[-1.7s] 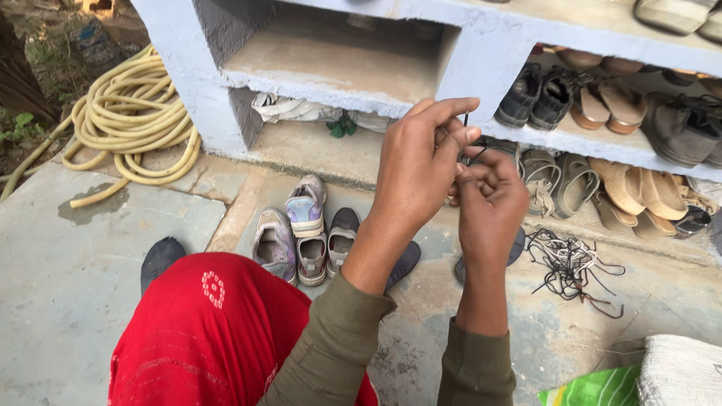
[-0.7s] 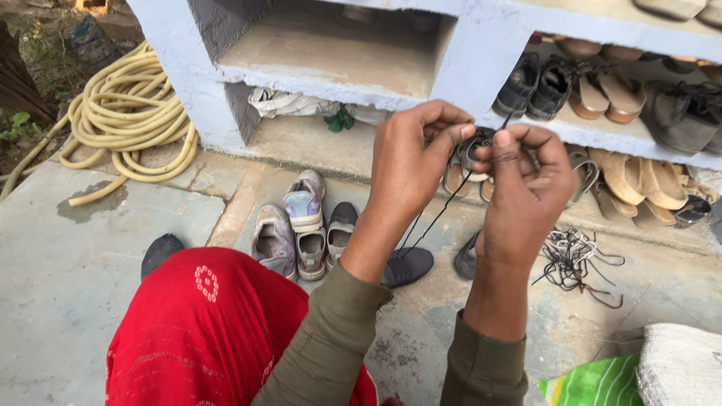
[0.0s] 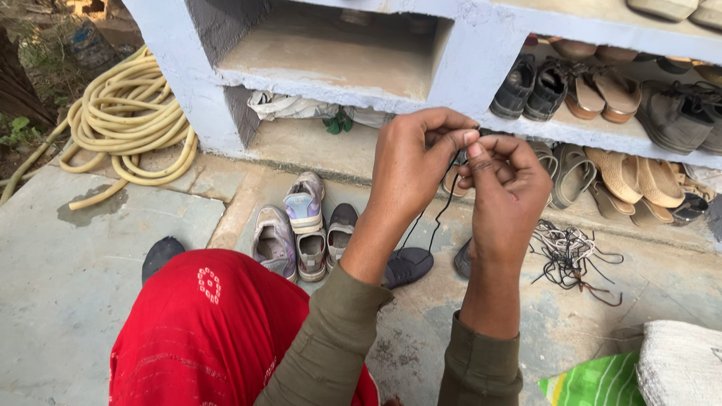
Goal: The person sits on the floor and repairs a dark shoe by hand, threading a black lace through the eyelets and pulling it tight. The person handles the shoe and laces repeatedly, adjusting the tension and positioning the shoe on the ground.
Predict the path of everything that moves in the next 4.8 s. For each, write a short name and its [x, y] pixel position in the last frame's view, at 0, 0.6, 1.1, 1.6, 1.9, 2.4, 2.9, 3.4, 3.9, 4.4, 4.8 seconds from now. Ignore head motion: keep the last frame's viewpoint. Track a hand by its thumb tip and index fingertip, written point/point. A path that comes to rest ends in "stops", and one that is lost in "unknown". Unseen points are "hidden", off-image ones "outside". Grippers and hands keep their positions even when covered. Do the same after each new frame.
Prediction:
dark navy lace-up shoe: [404, 267] [404, 267] [404, 267] [404, 267] [398, 276] [396, 277] [396, 275] [394, 272] [387, 268] stops
black shoelace: [448, 201] [445, 200] [444, 203] [438, 266] [406, 243] [408, 250] [410, 262] stops
left hand: [471, 132]/[472, 129] [480, 140]/[485, 138] [475, 146]/[486, 141] [407, 251]/[393, 241] [393, 280]/[377, 269] [397, 278]/[390, 271] [401, 288]/[396, 266] [403, 299]/[394, 263] [397, 297]/[392, 273] [400, 302]/[395, 283] [397, 298]/[395, 279]
right hand: [472, 143]/[474, 141] [501, 140]/[502, 140] [508, 140]/[511, 141] [509, 186]/[509, 185] [469, 218]/[467, 214] [435, 256]/[432, 255] [417, 291]/[418, 291] [422, 299]/[418, 296] [416, 299]/[419, 298] [414, 301]/[415, 300] [412, 302]/[414, 301]

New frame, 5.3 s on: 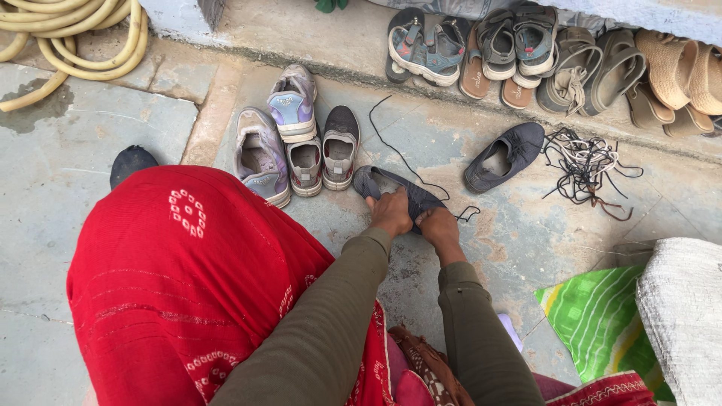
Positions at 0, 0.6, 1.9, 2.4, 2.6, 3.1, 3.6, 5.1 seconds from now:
right hand: [419, 221]/[421, 223] [421, 223]/[427, 223] [424, 225]/[422, 225] [422, 226]/[421, 225] [421, 224]/[420, 223] [425, 225]/[423, 224] [427, 228]/[424, 227] [413, 234]/[423, 227]

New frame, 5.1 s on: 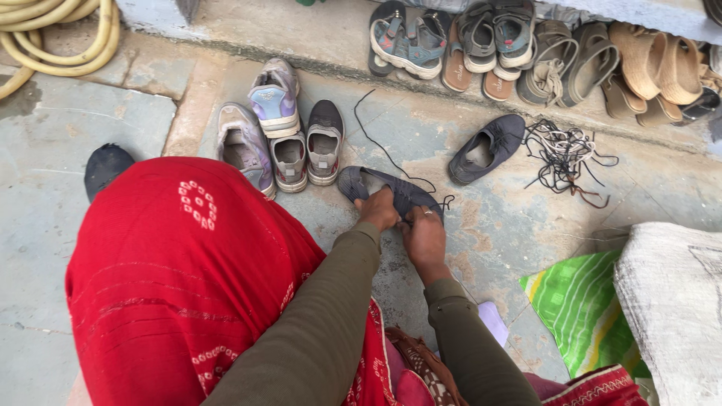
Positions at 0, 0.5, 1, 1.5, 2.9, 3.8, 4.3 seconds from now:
black shoelace: [407, 177] [405, 173] [406, 171] [409, 162] [418, 200] [436, 208] [456, 209]
left hand: [396, 217]/[389, 202] [409, 210]/[394, 200] [412, 203]/[395, 200] [404, 190]/[388, 190] [394, 181]/[387, 184] [398, 184]/[385, 184] [401, 197]/[390, 196]
right hand: [400, 226]/[410, 218] [417, 215]/[419, 215] [420, 212]/[426, 211] [452, 238]/[457, 237] [415, 199]/[414, 196] [443, 216]/[438, 218] [541, 192]/[533, 190]

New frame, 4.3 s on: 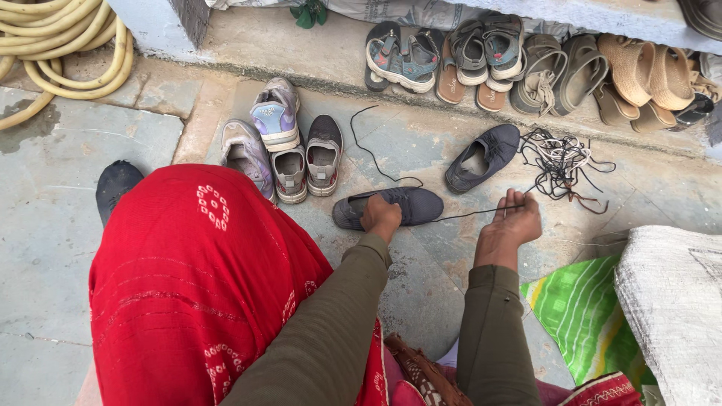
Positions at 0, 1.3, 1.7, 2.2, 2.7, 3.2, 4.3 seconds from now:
black shoelace: [451, 217] [399, 197] [398, 196] [402, 200] [399, 200] [400, 197] [401, 194]
right hand: [533, 197]/[525, 195] [410, 212]/[413, 204] [408, 208]/[410, 204] [407, 234]/[415, 234] [402, 211]/[408, 208] [410, 210]/[410, 216] [405, 219]/[410, 222]

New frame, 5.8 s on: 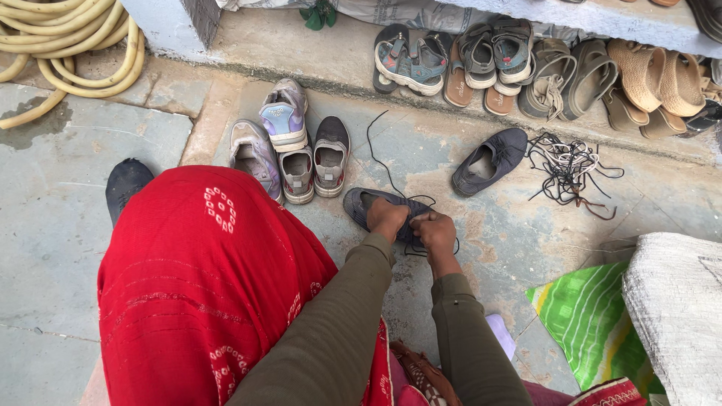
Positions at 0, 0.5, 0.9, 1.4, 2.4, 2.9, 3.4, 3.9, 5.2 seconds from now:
black shoelace: [408, 198] [409, 199] [407, 199] [408, 199] [410, 197] [413, 196] [412, 197] [415, 198] [423, 190]
right hand: [413, 224]/[415, 224] [414, 220]/[416, 222] [415, 221]/[415, 223] [417, 217]/[422, 214] [413, 214]/[414, 213] [417, 213]/[421, 213] [417, 214]/[424, 211] [418, 219]/[424, 211] [500, 118]/[499, 120]

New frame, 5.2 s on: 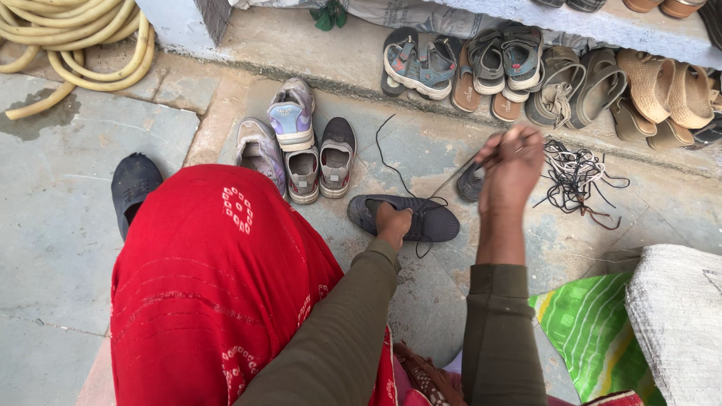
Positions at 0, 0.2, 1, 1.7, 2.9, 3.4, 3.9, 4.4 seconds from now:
left hand: [410, 211]/[397, 212] [411, 207]/[398, 206] [413, 220]/[397, 211] [410, 217]/[395, 210] [411, 213]/[399, 209] [412, 213]/[400, 208] [410, 220]/[400, 203] [404, 228]/[401, 203]
right hand: [511, 126]/[511, 128] [526, 124]/[529, 123] [423, 215]/[425, 208] [437, 181]/[439, 181] [468, 201]/[467, 200] [427, 208]/[424, 204] [439, 206]/[434, 201] [429, 188]/[422, 192]

